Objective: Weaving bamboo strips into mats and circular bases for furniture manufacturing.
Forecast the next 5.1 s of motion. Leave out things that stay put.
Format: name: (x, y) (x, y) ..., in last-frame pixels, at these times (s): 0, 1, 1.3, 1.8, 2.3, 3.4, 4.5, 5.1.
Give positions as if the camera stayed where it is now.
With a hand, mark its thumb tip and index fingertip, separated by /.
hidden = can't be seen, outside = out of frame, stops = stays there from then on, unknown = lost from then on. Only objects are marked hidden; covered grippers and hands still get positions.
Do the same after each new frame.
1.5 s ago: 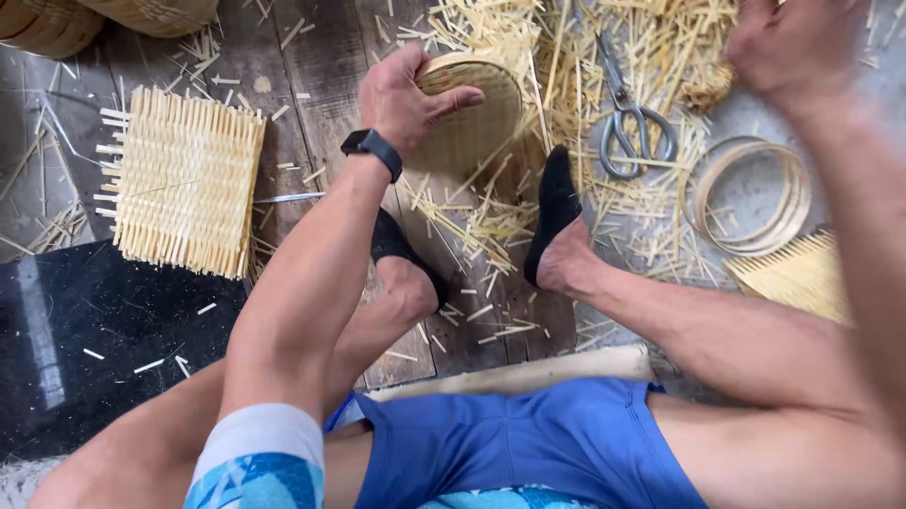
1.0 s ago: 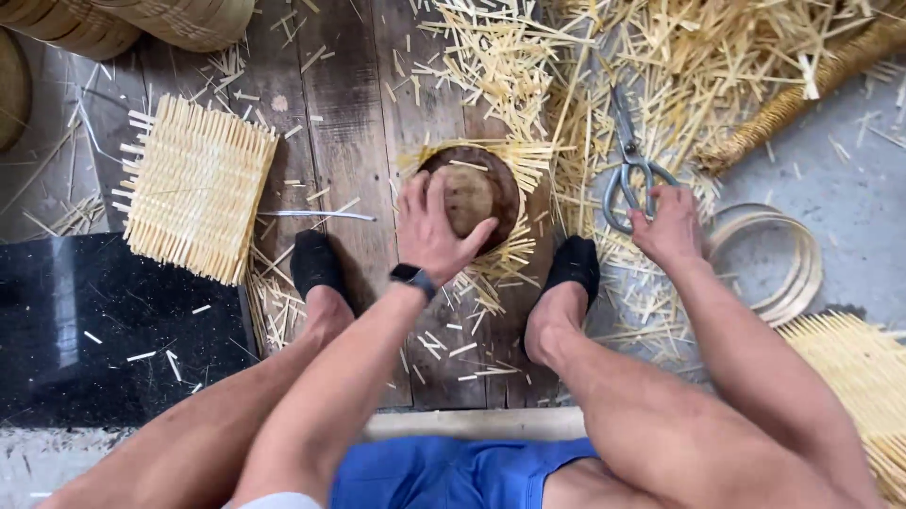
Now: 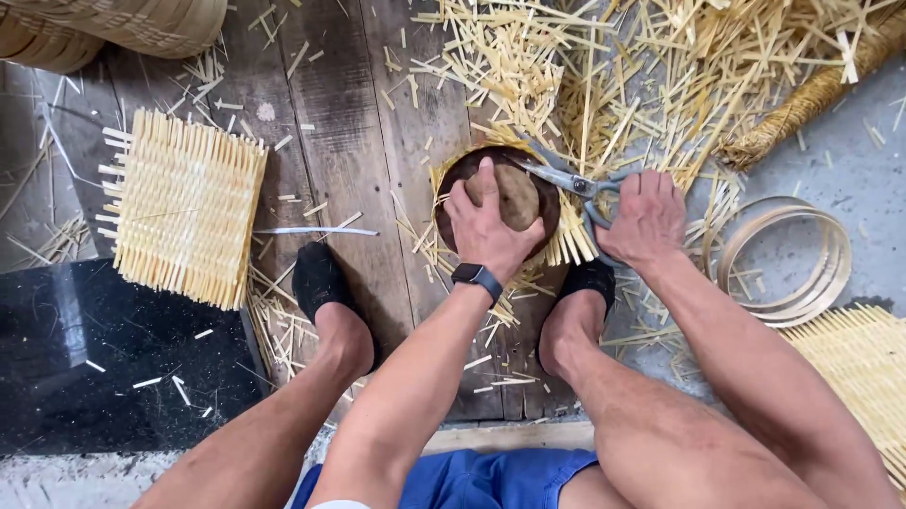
large metal scissors: (580, 188) (597, 177) (581, 168) (583, 171) (572, 170) (596, 179) (590, 176) (667, 141)
left hand: (538, 223)/(484, 157) (519, 248)/(520, 165) (532, 236)/(509, 155) (521, 252)/(534, 172) (489, 266)/(545, 208) (520, 255)/(528, 178) (511, 253)/(514, 174) (526, 253)/(516, 174)
right hand: (592, 216)/(630, 192) (627, 182)/(649, 185) (604, 191)/(630, 169) (608, 184)/(638, 171) (607, 182)/(631, 172) (630, 186)/(649, 185) (620, 179)/(640, 177) (649, 183)/(689, 171)

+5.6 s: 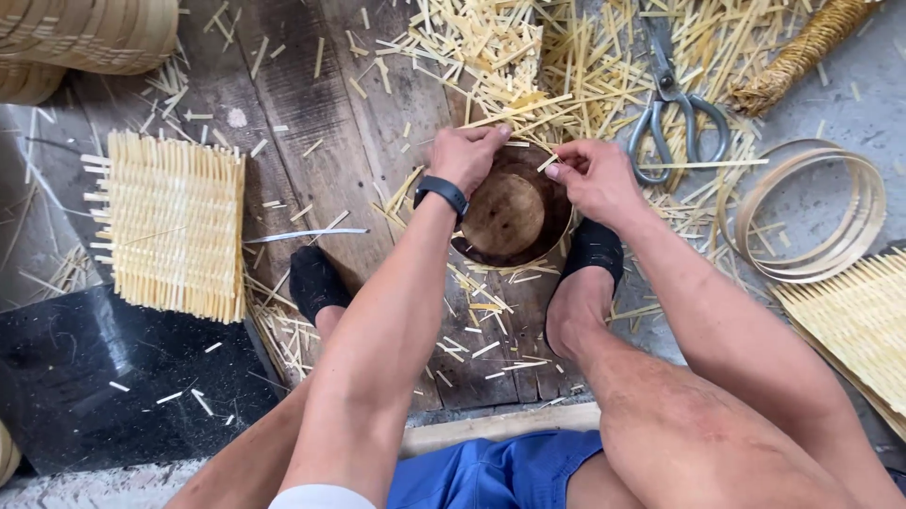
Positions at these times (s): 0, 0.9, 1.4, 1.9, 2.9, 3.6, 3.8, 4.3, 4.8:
dark round wooden mold: (505, 206) (507, 205) (499, 190) (501, 223) (570, 239) (447, 214) (450, 204) stops
round woven bamboo tray: (505, 204) (507, 205) (499, 192) (470, 192) (370, 131) hidden hidden hidden hidden
square woven bamboo mat: (174, 225) (174, 225) (174, 225) (174, 225) (174, 225) (174, 225) (173, 223) (92, 212) (169, 222)
left hand: (505, 126)/(492, 134) (451, 197)/(444, 193) (468, 231)/(470, 224) (464, 231)/(456, 204) (328, 185)/(339, 184) (354, 208)/(325, 182) (244, 244)/(178, 227) (104, 235)/(106, 225) (259, 239)/(201, 187)
right hand: (550, 168)/(557, 152) (566, 200)/(570, 195) (547, 222)/(545, 228) (505, 255)/(533, 158) (615, 225)/(583, 223) (504, 217)/(493, 198) (513, 212)/(504, 207) (541, 187)/(531, 190) (553, 180)/(528, 192)

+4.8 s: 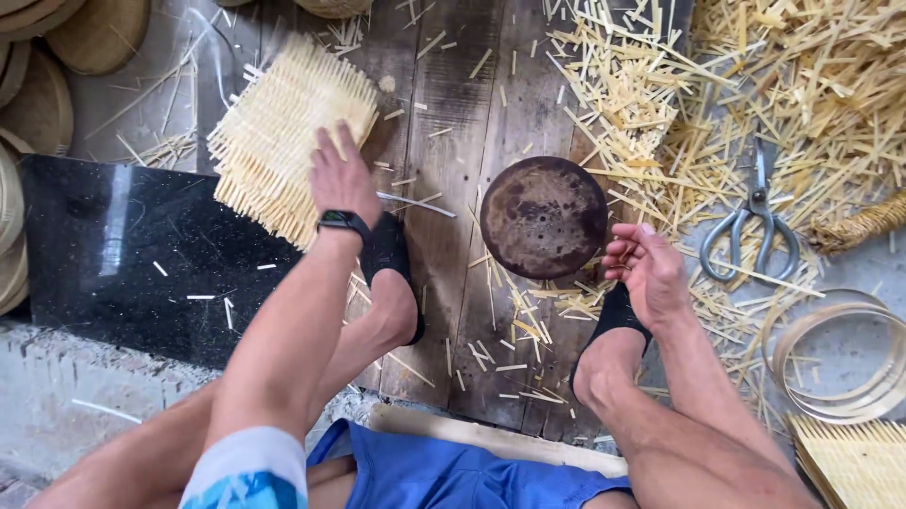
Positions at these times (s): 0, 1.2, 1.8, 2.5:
square woven bamboo mat: (290, 139) (480, 150) (553, 224) (555, 218)
square woven bamboo mat: hidden (382, 54) (662, 70) (662, 70)
left hand: (360, 183)/(341, 119) (412, 161)/(430, 146) (492, 228)/(461, 193) (518, 251)/(482, 236)
right hand: (649, 228)/(617, 232) (671, 230)/(633, 232) (602, 246)/(612, 227) (605, 239)/(615, 227)

